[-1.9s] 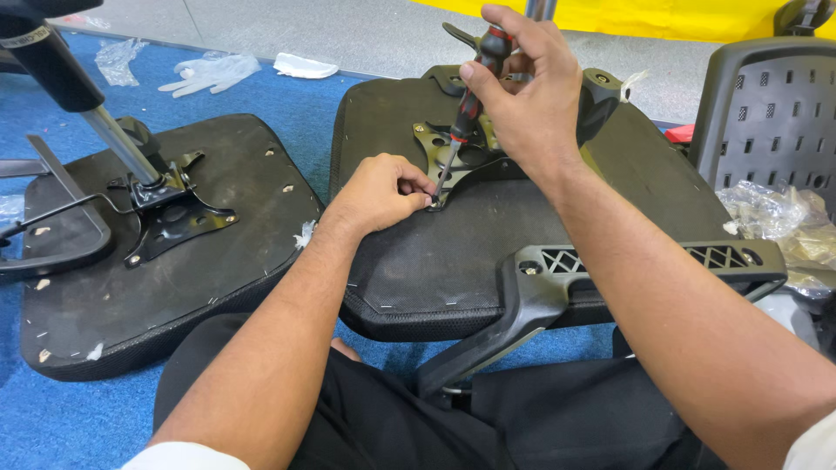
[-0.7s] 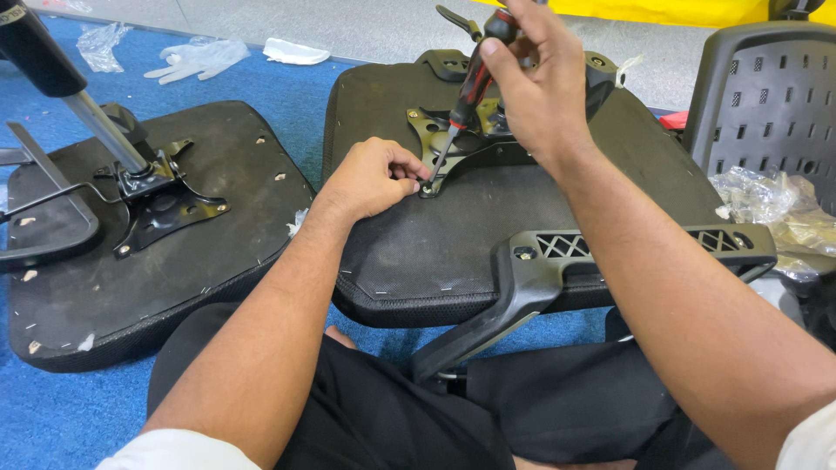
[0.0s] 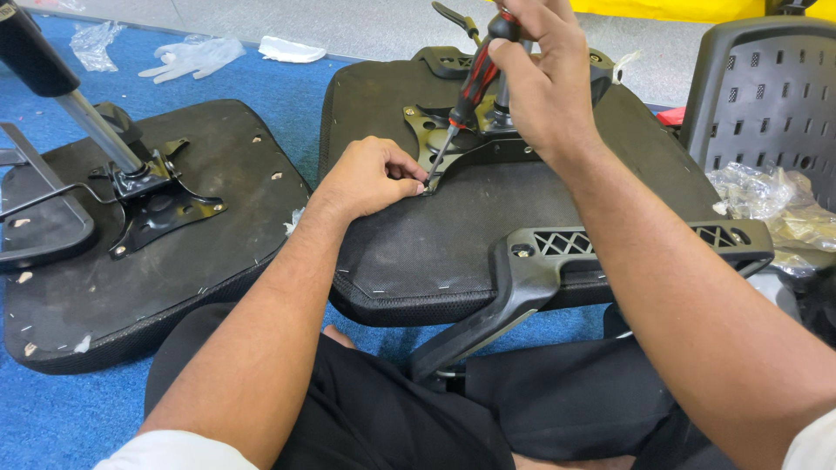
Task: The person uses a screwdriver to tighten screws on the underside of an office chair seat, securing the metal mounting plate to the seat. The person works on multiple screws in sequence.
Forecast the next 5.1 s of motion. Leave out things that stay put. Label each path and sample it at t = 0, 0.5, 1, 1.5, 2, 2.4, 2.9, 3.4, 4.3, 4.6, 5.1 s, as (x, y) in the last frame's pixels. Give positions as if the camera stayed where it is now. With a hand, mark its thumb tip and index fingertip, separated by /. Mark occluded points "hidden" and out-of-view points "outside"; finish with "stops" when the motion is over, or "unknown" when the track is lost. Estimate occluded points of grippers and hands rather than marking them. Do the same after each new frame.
red and black screwdriver: (468, 99) (465, 99) (522, 91) (674, 83) (652, 94) (639, 82) (656, 80) stops
left hand: (418, 192)/(424, 174) (415, 199)/(425, 177) (422, 189)/(426, 174) (505, 166)/(511, 148) (597, 193)/(590, 162) (591, 188)/(584, 154) (591, 189)/(585, 156) stops
right hand: (491, 43)/(489, 9) (468, 55)/outside (532, 33)/(562, 18) (694, 47)/(704, 30) (649, 75)/(677, 36) (663, 47)/(665, 9) (671, 24)/outside (670, 21)/outside (673, 43)/outside (653, 36)/outside (675, 28)/outside

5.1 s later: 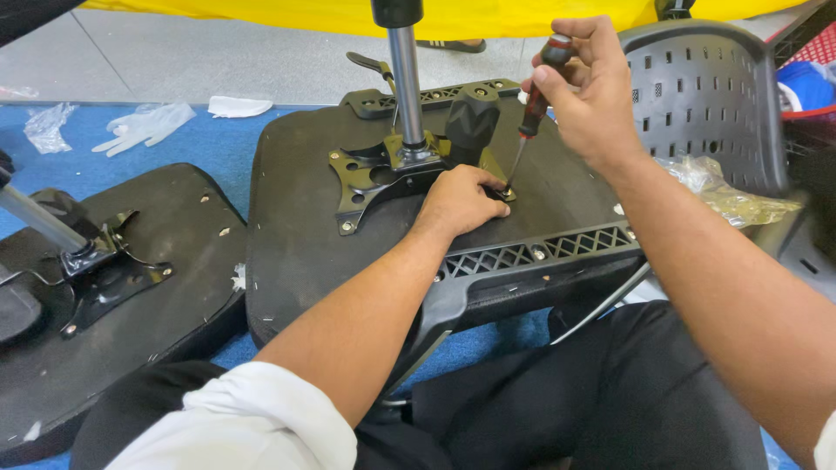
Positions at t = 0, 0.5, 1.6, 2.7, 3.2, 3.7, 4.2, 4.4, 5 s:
left hand: (506, 214)/(501, 186) (505, 216)/(500, 187) (506, 205)/(499, 189) (507, 195)/(503, 182) stops
right hand: (539, 71)/(555, 30) (554, 69)/(548, 25) (560, 60)/(545, 32) (531, 63)/(559, 30) (523, 67)/(547, 30) (515, 84)/(534, 29) (531, 83)/(537, 24) (530, 78)/(554, 33) (530, 81)/(556, 30)

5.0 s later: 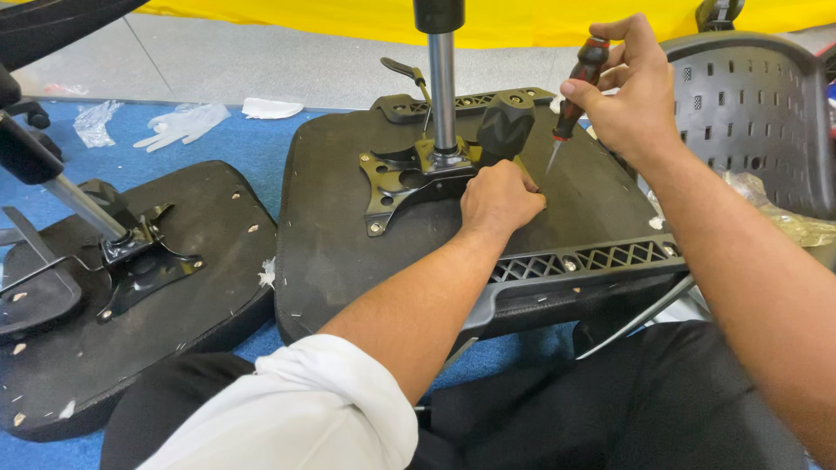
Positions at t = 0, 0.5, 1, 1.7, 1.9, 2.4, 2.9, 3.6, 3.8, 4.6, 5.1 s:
red and black screwdriver: (570, 115) (571, 118) (575, 116) (570, 118) (570, 121) (564, 118) (565, 117) (559, 115) (563, 115) (571, 119) (548, 121)
right hand: (567, 87)/(598, 37) (587, 75)/(602, 40) (566, 79)/(603, 41) (560, 87)/(597, 36) (563, 90)/(600, 41) (559, 96)/(574, 39) (574, 87)/(574, 31) (564, 78)/(567, 30) (558, 81)/(573, 44) (555, 90)/(602, 43) (538, 112)/(554, 37)

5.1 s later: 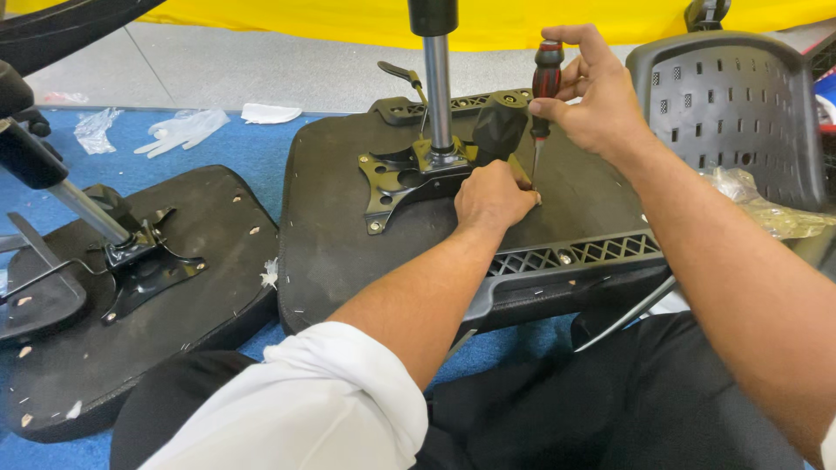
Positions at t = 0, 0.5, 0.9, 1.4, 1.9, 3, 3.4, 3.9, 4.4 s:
red and black screwdriver: (541, 117) (545, 113) (563, 113) (556, 111) stops
right hand: (532, 108)/(545, 35) (547, 107)/(555, 37) (556, 104)/(580, 46) (549, 86)/(559, 29) (570, 72)/(565, 30) (559, 80)/(558, 31) (547, 81)/(569, 39) (549, 84)/(562, 35) (564, 70)/(573, 26)

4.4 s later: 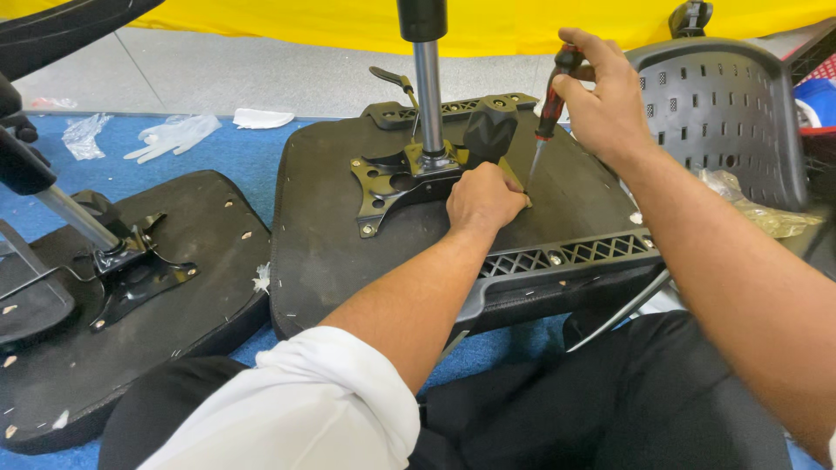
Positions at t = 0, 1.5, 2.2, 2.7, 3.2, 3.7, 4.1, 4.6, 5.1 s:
right hand: (555, 77)/(564, 33) (557, 85)/(561, 38) (563, 76)/(566, 44) (548, 67)/(574, 47) (549, 78)/(569, 44) (543, 86)/(553, 34) (540, 80)/(555, 32) (545, 97)/(530, 44) (525, 100)/(539, 49)

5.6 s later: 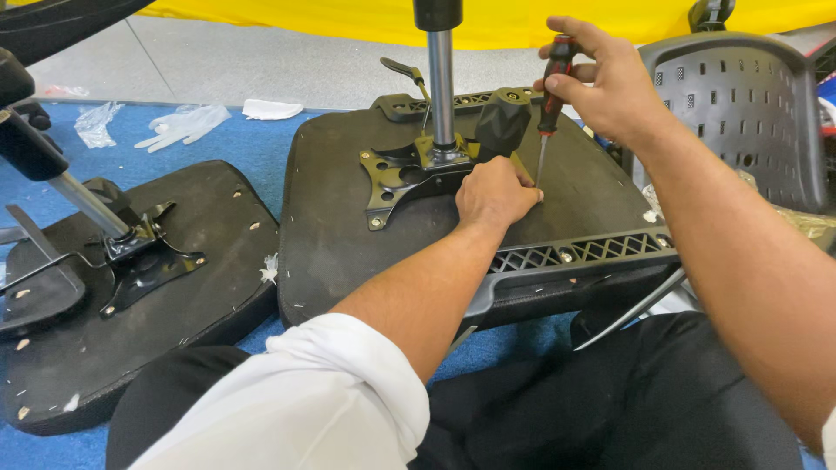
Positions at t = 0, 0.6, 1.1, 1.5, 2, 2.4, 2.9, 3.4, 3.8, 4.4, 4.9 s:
right hand: (554, 83)/(551, 28) (539, 94)/(553, 36) (548, 90)/(570, 32) (555, 88)/(555, 37) (548, 82)/(570, 44) (554, 90)/(557, 37) (547, 85)/(566, 35) (559, 98)/(559, 27) (562, 100)/(561, 35) (549, 92)/(565, 35) (568, 92)/(578, 44)

